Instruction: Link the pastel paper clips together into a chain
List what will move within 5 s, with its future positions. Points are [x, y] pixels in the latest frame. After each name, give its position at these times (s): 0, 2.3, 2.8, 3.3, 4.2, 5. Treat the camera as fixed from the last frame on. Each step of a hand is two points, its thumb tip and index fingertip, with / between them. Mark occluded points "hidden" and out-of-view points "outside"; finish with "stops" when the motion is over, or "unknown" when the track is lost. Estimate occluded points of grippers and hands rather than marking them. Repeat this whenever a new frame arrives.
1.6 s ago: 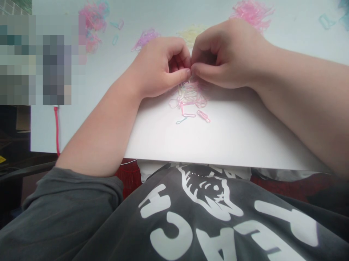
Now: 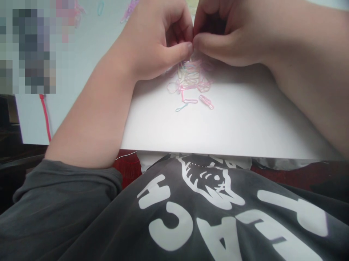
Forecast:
pastel paper clip chain: [190, 59] [190, 58] [190, 58] [190, 58] [188, 60] [185, 69]
left hand: [182, 53]/[188, 48] [201, 55]/[189, 50] [199, 53]/[190, 50] [196, 52]/[188, 52] [184, 53]/[183, 57] [185, 62]/[181, 61]

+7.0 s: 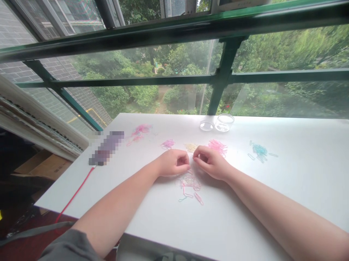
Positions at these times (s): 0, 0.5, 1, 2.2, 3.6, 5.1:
left hand: [188, 169]/[185, 168] [189, 163]/[190, 161] [190, 164]/[188, 165] [183, 152]/[183, 153] [189, 165]/[187, 167] [192, 168]/[189, 169]
right hand: [195, 161]/[196, 161] [194, 164]/[194, 166] [194, 165]/[194, 167] [193, 168]/[191, 168] [192, 166]/[196, 170] [194, 163]/[195, 166]

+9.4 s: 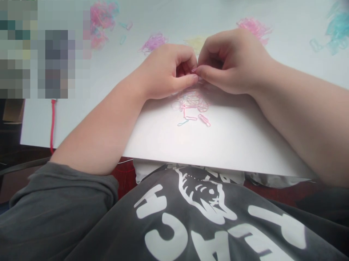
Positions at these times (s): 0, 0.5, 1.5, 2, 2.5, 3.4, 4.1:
right hand: [201, 75]/[206, 74] [203, 72]/[206, 72] [204, 71]/[207, 71] [203, 72]/[206, 72] [203, 73]/[206, 71] [204, 67]/[200, 66] [202, 67]/[199, 65]

